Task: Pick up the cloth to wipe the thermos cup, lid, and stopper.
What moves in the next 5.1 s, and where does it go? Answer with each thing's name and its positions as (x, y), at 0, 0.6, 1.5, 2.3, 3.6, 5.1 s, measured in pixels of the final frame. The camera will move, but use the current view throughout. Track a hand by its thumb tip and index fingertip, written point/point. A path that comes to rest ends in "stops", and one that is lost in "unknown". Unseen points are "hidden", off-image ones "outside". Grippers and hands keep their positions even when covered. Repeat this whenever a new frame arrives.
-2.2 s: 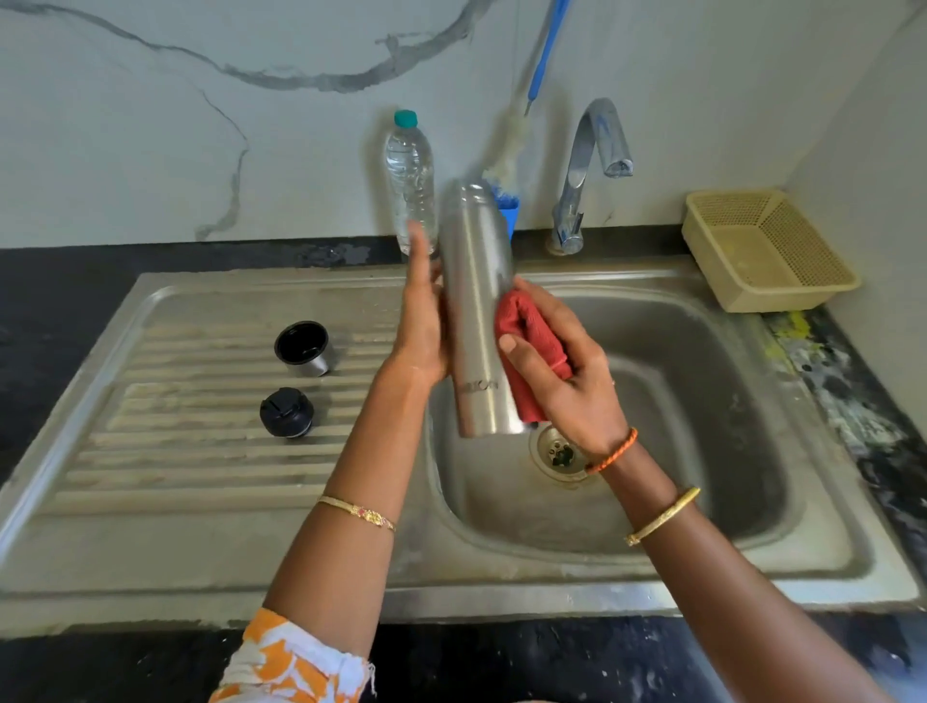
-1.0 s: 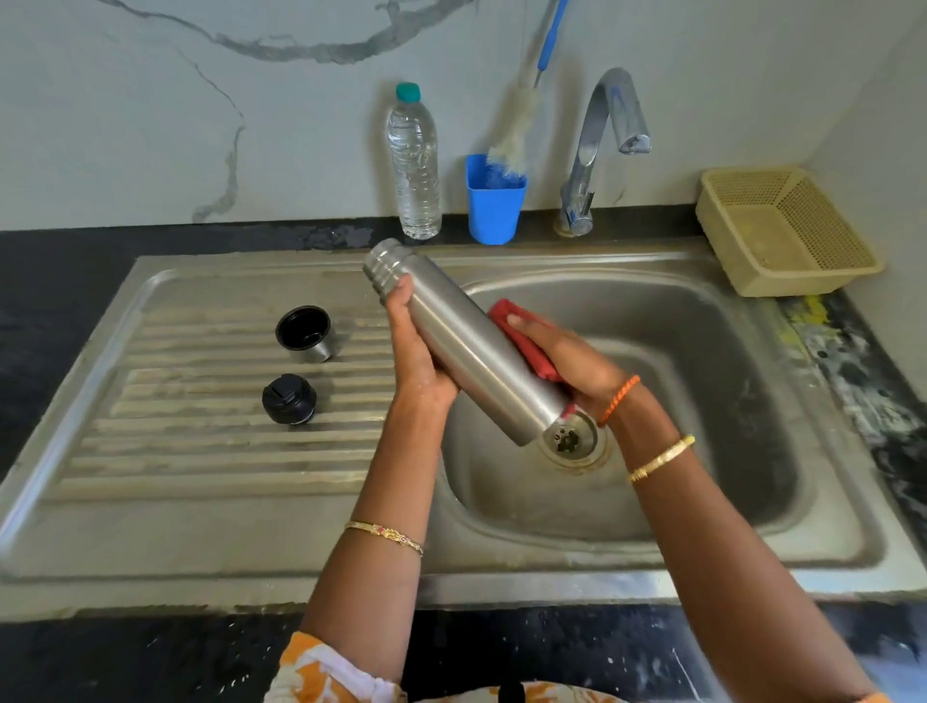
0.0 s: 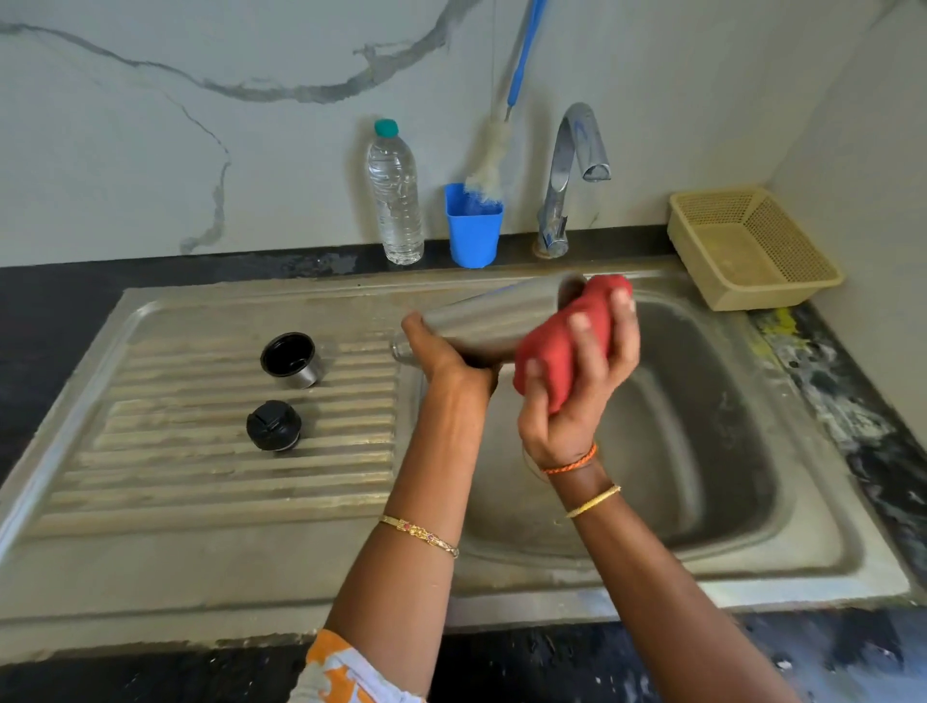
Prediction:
steel thermos flask: (485, 322) (447, 324) (471, 336) (491, 332) (495, 361) (92, 334)
red cloth: (565, 339) (497, 342) (557, 414) (563, 434) (590, 383) (269, 361)
left hand: (429, 302)/(472, 307) (441, 279)/(463, 311) (451, 278)/(418, 278) (512, 284)/(465, 274) (530, 331)/(488, 306) (107, 302)/(84, 292)
right hand: (530, 353)/(563, 303) (487, 363)/(481, 305) (559, 351)/(547, 369) (569, 384)/(537, 387) (594, 342)/(568, 361) (263, 331)/(286, 343)

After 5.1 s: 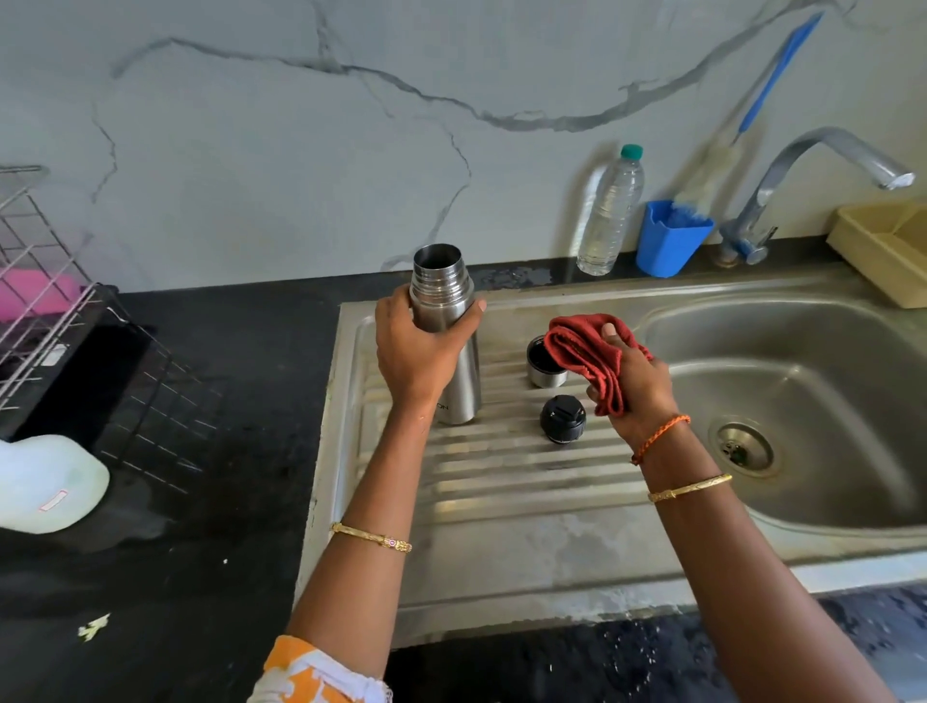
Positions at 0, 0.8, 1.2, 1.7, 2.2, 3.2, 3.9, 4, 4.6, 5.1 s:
red cloth: (589, 355) (598, 364) (627, 362) (680, 389) (801, 394) (804, 287) (840, 291) (861, 290) (783, 322) (826, 325)
steel cup-shaped thermos lid: (543, 362) (543, 362) (543, 362) (567, 357) (713, 290) hidden hidden (769, 286) (772, 365) (771, 355)
left hand: (484, 302)/(437, 295) (488, 345)/(416, 315) (554, 376)/(553, 368) (579, 344)/(569, 356) (694, 297)/(714, 289) (784, 307)/(805, 295) (785, 332)/(803, 310) (784, 328)/(811, 310) (750, 339)/(785, 348) (754, 341)/(776, 336)
right hand: (603, 326)/(593, 340) (613, 335)/(605, 344) (643, 332)/(644, 343) (692, 366)/(694, 374) (815, 367)/(802, 374) (827, 341)/(800, 270) (813, 331)/(809, 291) (831, 328)/(847, 287) (814, 343)/(745, 303) (832, 371)/(815, 296)

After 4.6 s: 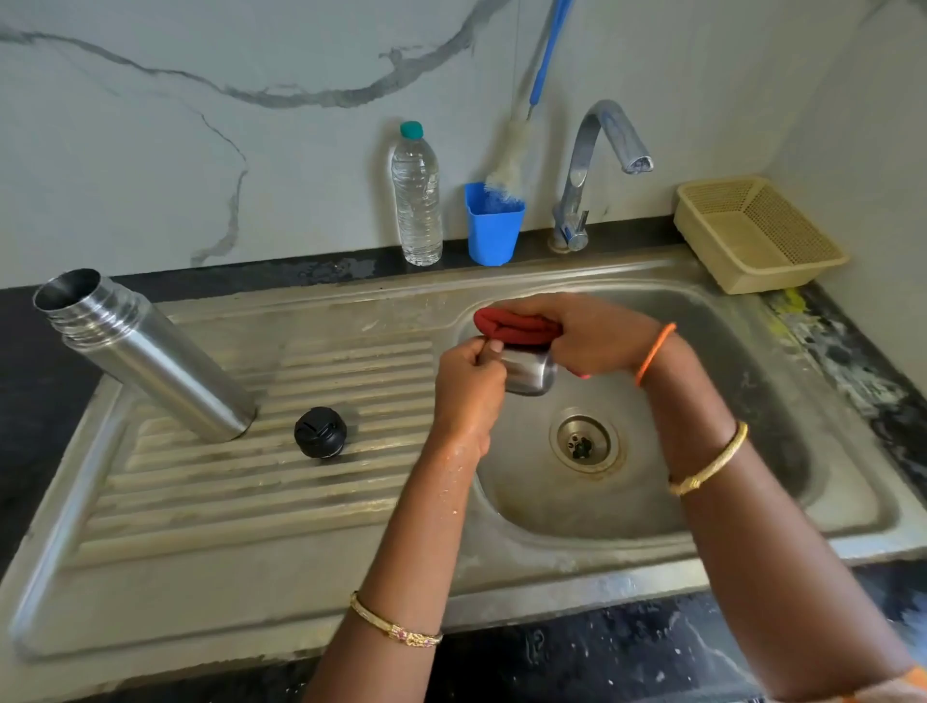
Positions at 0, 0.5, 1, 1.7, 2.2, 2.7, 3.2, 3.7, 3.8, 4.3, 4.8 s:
red cloth: (519, 325) (556, 328) (552, 348) (508, 350) (538, 401) (566, 416) (548, 359) (435, 397) (420, 398) (409, 394) (466, 427)
steel cup-shaped thermos lid: (526, 370) (525, 358) (511, 354) (506, 388) (521, 348) (539, 356) (460, 364) (300, 337) (304, 350) (294, 354) (290, 363)
left hand: (493, 343)/(516, 354) (494, 345)/(510, 341) (490, 347)/(505, 343) (486, 371)/(508, 366) (489, 359)/(502, 344) (502, 402)/(532, 387) (427, 364)/(446, 365) (277, 353)/(295, 350) (273, 361)/(290, 363) (294, 371)/(295, 353) (355, 445)/(307, 432)
right hand: (547, 348)/(482, 305) (566, 378)/(543, 297) (555, 395)/(553, 304) (532, 400)/(504, 327) (554, 404)/(503, 360) (595, 412)/(548, 400) (569, 383)/(548, 360) (455, 421)/(442, 372) (438, 419)/(427, 371) (428, 414)/(418, 367) (468, 420)/(473, 394)

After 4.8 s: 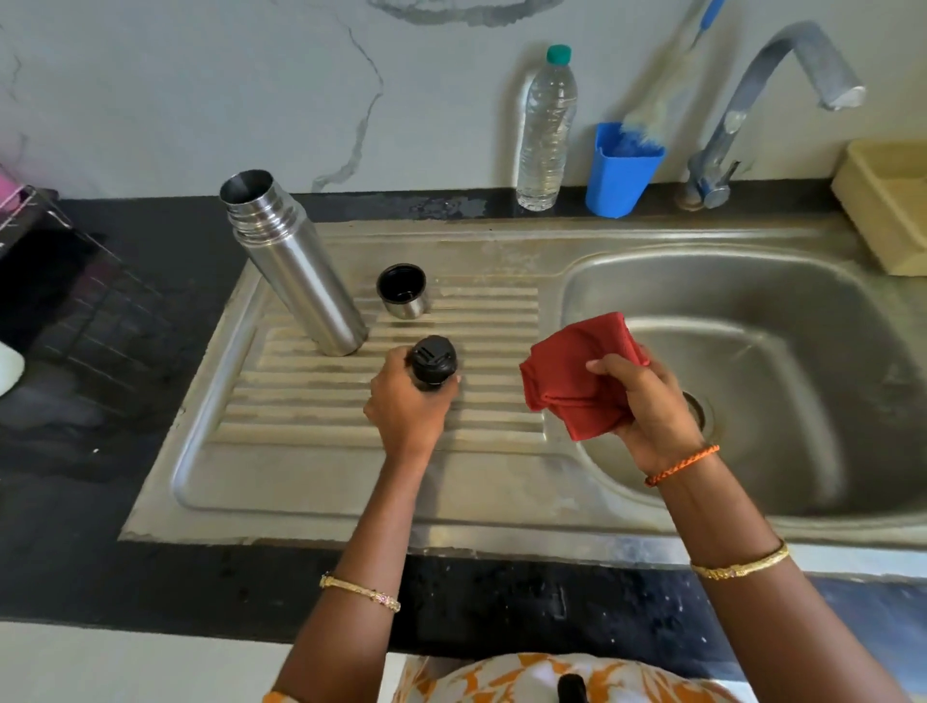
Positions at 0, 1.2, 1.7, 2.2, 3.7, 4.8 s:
red cloth: (581, 374) (731, 354) (703, 366) (694, 341) (763, 362) (803, 338)
black thermos stopper: (432, 361) hidden (673, 389) (645, 337) (722, 320) (752, 348)
left hand: (462, 376)/(418, 357) (670, 334)/(708, 367) (654, 329)/(686, 378) (647, 330)/(691, 349) (706, 283)/(691, 311) (739, 331)/(743, 332)
right hand: (586, 366)/(591, 342) (748, 420)/(730, 332) (732, 413)/(692, 338) (704, 406)/(685, 323) (773, 372)/(743, 320) (796, 346)/(784, 300)

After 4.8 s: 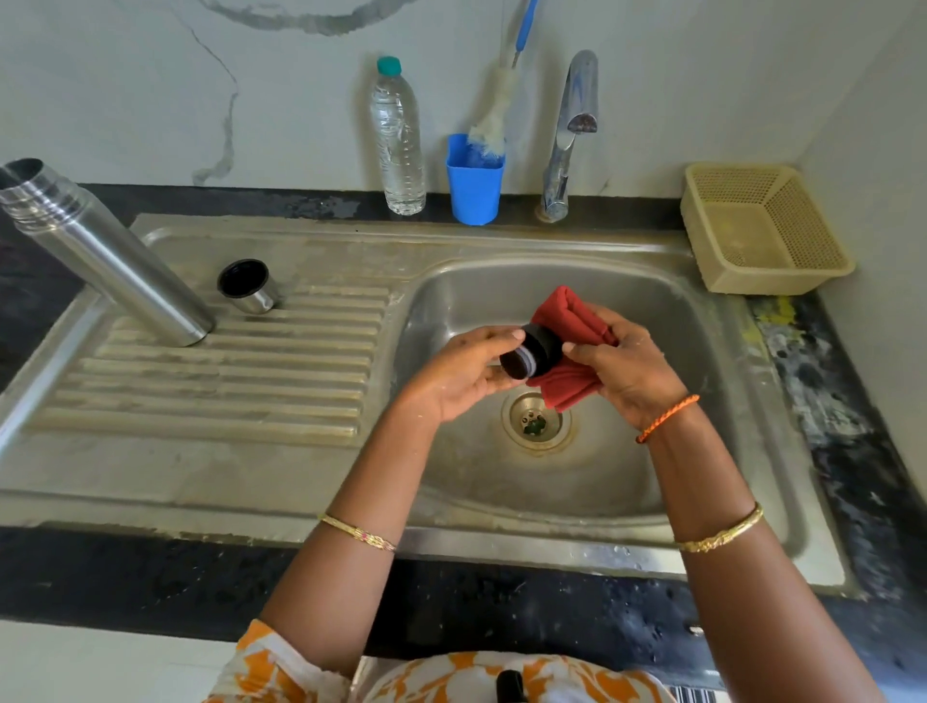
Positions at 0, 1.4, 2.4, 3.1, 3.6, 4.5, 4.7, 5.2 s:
red cloth: (572, 345) (542, 311) (541, 315) (349, 327) (287, 347) (299, 360) (295, 363) (324, 363)
black thermos stopper: (532, 352) (500, 339) (496, 340) (303, 357) (242, 346) (229, 337) stops
left hand: (522, 336)/(526, 337) (485, 311)/(510, 339) (476, 313)/(495, 335) (283, 317)/(298, 346) (220, 319)/(227, 349) (193, 341)/(212, 346) (187, 360)/(203, 349) (283, 326)/(308, 330)
right hand: (564, 352)/(559, 308) (570, 364)/(531, 297) (566, 366)/(529, 307) (374, 347)/(347, 281) (302, 358)/(295, 305) (300, 367)/(321, 326) (300, 371)/(315, 330) (326, 351)/(354, 345)

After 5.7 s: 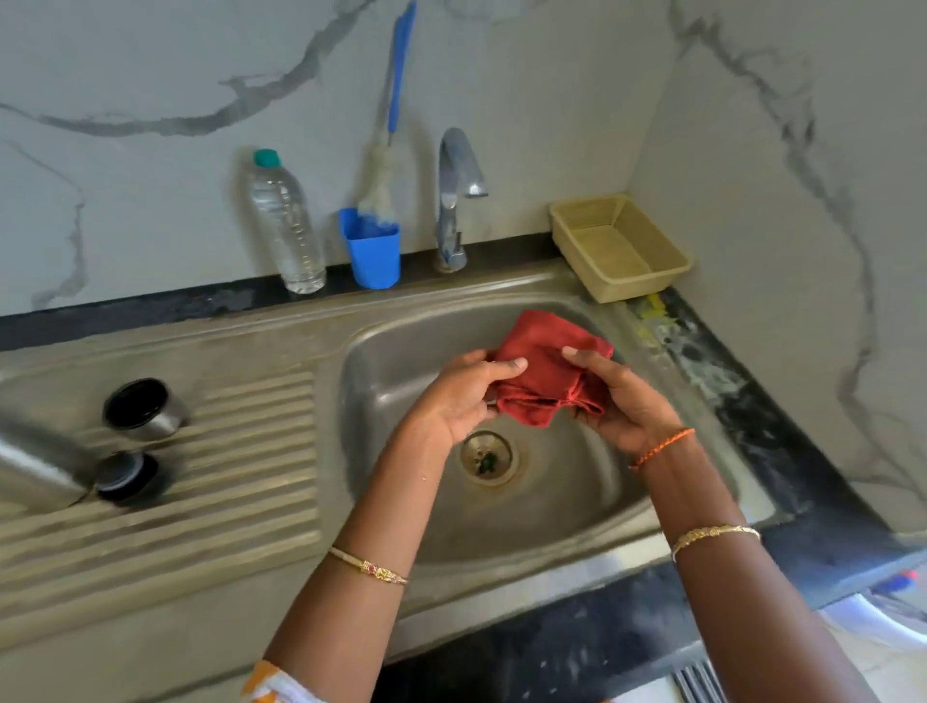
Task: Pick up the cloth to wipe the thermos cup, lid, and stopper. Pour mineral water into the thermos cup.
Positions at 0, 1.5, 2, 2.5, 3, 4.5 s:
red cloth: (547, 367) (595, 235) stops
left hand: (529, 370)/(529, 361) (595, 250)/(574, 247) (572, 245)/(571, 246) (479, 415)/(475, 403) (256, 533)/(261, 520) (312, 250)/(279, 225)
right hand: (559, 355)/(558, 354) (606, 249)/(606, 240) (627, 235)/(615, 235) (531, 383)/(525, 385) (343, 494)/(331, 492) (253, 210)/(299, 192)

